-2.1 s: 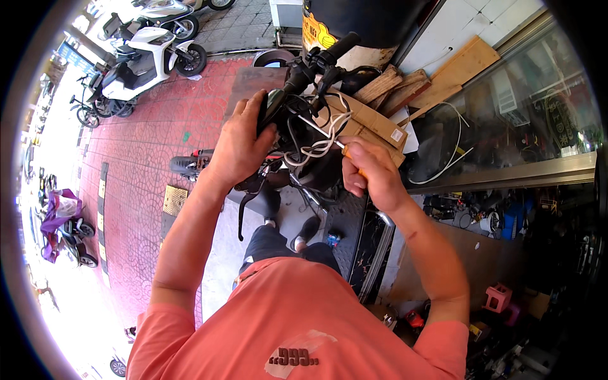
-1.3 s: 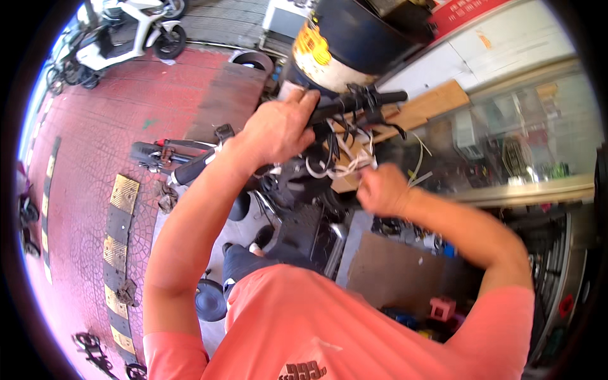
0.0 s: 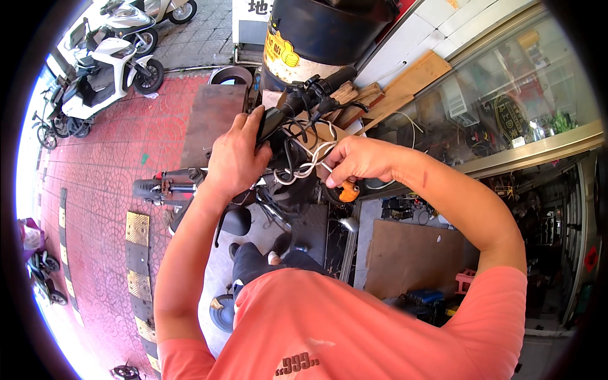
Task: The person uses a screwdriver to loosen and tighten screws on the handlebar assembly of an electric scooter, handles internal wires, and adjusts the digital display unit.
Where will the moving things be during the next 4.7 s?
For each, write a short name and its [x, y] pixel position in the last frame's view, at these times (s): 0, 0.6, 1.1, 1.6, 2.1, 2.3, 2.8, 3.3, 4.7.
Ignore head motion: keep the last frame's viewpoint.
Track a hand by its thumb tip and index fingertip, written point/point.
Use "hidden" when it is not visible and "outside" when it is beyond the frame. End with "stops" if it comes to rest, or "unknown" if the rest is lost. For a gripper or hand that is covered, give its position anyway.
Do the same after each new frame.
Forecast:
orange-handled screwdriver: [334, 178] [337, 181] [344, 190] [339, 199] [325, 196] [331, 193] [324, 196] [321, 196] [312, 196]
black digital display unit: [266, 125] [274, 130] [286, 130] [287, 131] [288, 133] [286, 131] [276, 132] [269, 132] [262, 135]
black and red electric scooter: [271, 180] [272, 176] [225, 172] [222, 169] [223, 163] [221, 162] [214, 159] [259, 154] [251, 160]
left hand: [265, 145]/[259, 109] [267, 149]/[263, 107] [273, 155]/[270, 114] [305, 172]/[285, 106] [284, 151]/[281, 106] [282, 153]/[279, 107] [275, 154]/[278, 106] [271, 155]/[274, 107] [268, 159]/[275, 111]
right hand: [329, 186]/[327, 183] [328, 181]/[327, 178] [330, 179]/[328, 183] [324, 183]/[327, 181] [313, 178]/[316, 184] [315, 180]/[324, 181] [314, 177]/[314, 185] [305, 175]/[300, 181] [296, 175]/[303, 182]

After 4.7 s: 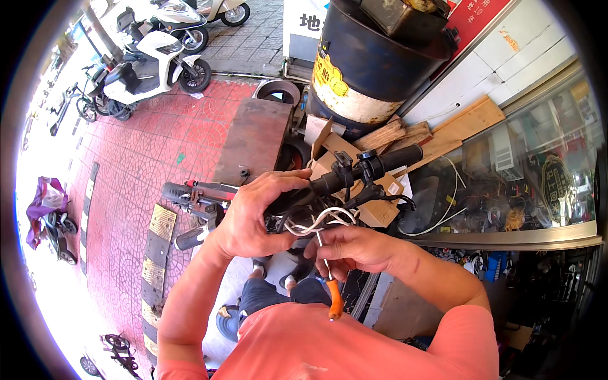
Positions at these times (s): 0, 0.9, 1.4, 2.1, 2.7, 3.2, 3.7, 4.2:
orange-handled screwdriver: [330, 276] [327, 281] [337, 277] [337, 271] [329, 268] [343, 278] [327, 278] [330, 278]
black digital display unit: [290, 199] [296, 202] [294, 202] [299, 203] [318, 179] [304, 185] [289, 195] [289, 195]
black and red electric scooter: [275, 220] [285, 224] [281, 223] [283, 224] [284, 226] [293, 223] [281, 229] [277, 231]
left hand: [290, 232]/[305, 182] [298, 242]/[310, 189] [296, 238]/[309, 187] [294, 252]/[314, 186] [296, 205]/[310, 197] [299, 208]/[305, 197] [209, 189]/[223, 190] [255, 208]/[257, 195]
right hand: [318, 252]/[325, 259] [313, 247]/[305, 258] [324, 245]/[319, 251] [319, 251]/[320, 245] [312, 246]/[311, 237] [331, 272]/[334, 276] [305, 253]/[304, 257] [310, 250]/[309, 255]

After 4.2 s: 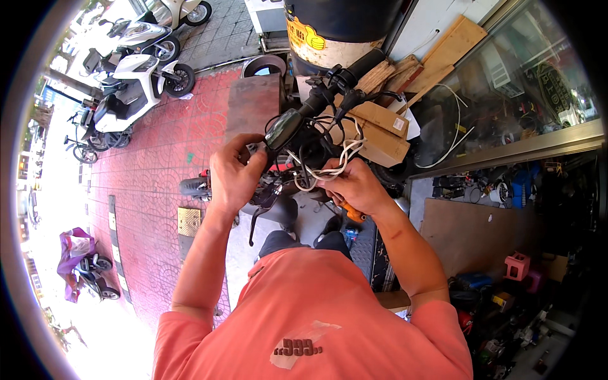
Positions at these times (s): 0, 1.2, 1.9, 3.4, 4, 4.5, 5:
orange-handled screwdriver: [346, 205] [324, 178] [325, 190] [335, 233] [330, 232] [324, 225] [325, 228]
black and red electric scooter: [283, 169] [284, 169] [292, 173] [297, 192] [302, 193] [291, 190] [287, 193]
left hand: [258, 154]/[258, 144] [285, 155]/[266, 145] [280, 165]/[280, 152] [290, 158]/[286, 149] stops
right hand: [319, 181]/[320, 187] [322, 183]/[320, 180] [327, 199]/[330, 198] [337, 219]/[332, 223] [332, 221]/[326, 225] [326, 215]/[319, 220] [327, 215]/[321, 220]

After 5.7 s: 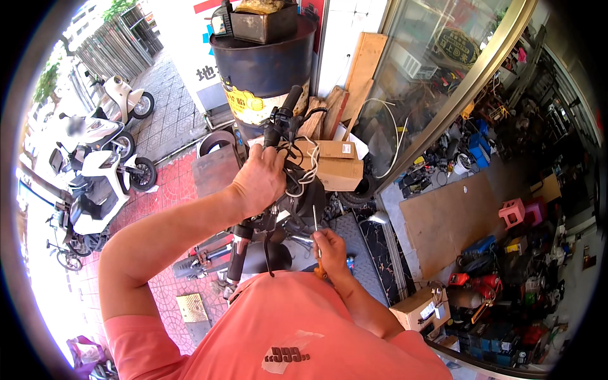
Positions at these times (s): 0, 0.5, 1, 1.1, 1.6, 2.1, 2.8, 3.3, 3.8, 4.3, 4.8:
orange-handled screwdriver: [318, 245] [319, 246] [322, 247] [322, 247] [323, 247] [336, 242] [351, 223] [354, 220] [348, 218] stops
black and red electric scooter: [274, 217] [275, 218] [274, 216] [274, 215] [274, 216] [282, 210] [293, 202] [290, 204] stops
right hand: [316, 234]/[313, 240] [318, 235]/[314, 242] [321, 234]/[317, 240] [321, 235]/[317, 241] [322, 236]/[317, 243] [335, 231]/[331, 240] [349, 215]/[347, 223] [349, 212]/[349, 220] [342, 209]/[342, 217] stops

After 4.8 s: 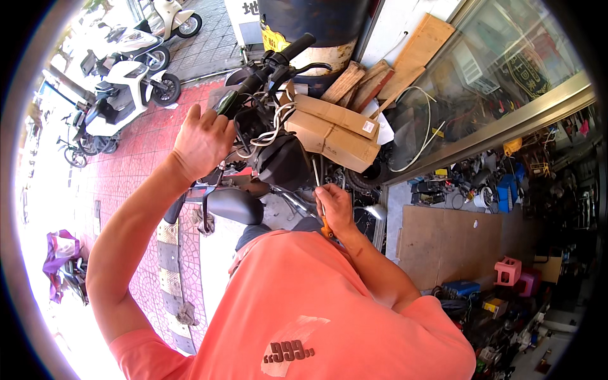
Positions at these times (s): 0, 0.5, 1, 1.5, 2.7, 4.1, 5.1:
orange-handled screwdriver: [321, 199] [316, 197] [320, 191] hidden hidden [229, 221] [234, 296]
black digital display unit: [227, 103] [220, 104] [212, 105] [201, 113] [200, 121] hidden [221, 134]
black and red electric scooter: [247, 161] [252, 163] [260, 164] [271, 166] [244, 151] [271, 174] [271, 174]
left hand: [230, 129]/[219, 136] [227, 135]/[226, 130] [231, 136]/[227, 134] [236, 139]/[232, 138] [248, 143]/[240, 144] [192, 220]/[195, 221] [224, 138]/[223, 142]
right hand: [317, 188]/[315, 197] [313, 185]/[309, 194] [318, 176]/[315, 183] [259, 98]/[265, 85] [246, 114]/[229, 100] [223, 243]/[232, 225] [258, 346]/[260, 349]

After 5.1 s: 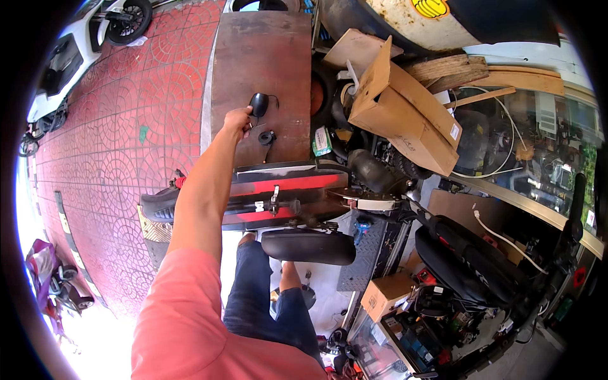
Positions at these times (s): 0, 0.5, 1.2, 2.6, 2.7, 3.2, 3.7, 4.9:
orange-handled screwdriver: [332, 345] [327, 358] [434, 323] [470, 313] [467, 311] [446, 306] hidden [480, 328]
black and red electric scooter: [371, 204] [371, 204] [371, 204] [467, 324] [474, 335] [446, 293] [450, 264] [455, 285]
left hand: [252, 103]/[250, 111] [256, 165]/[258, 176] [483, 362]/[465, 360] [463, 362]/[459, 357] [456, 371]/[453, 365] [441, 323]/[437, 314] [459, 296]/[452, 300] [473, 347]/[470, 329]
right hand: [332, 358]/[332, 359] [332, 334]/[330, 336] [456, 307]/[452, 297] [484, 307]/[483, 290] [483, 302]/[482, 286] [475, 290]/[461, 278] [473, 306]/[477, 297] [483, 328]/[483, 320]

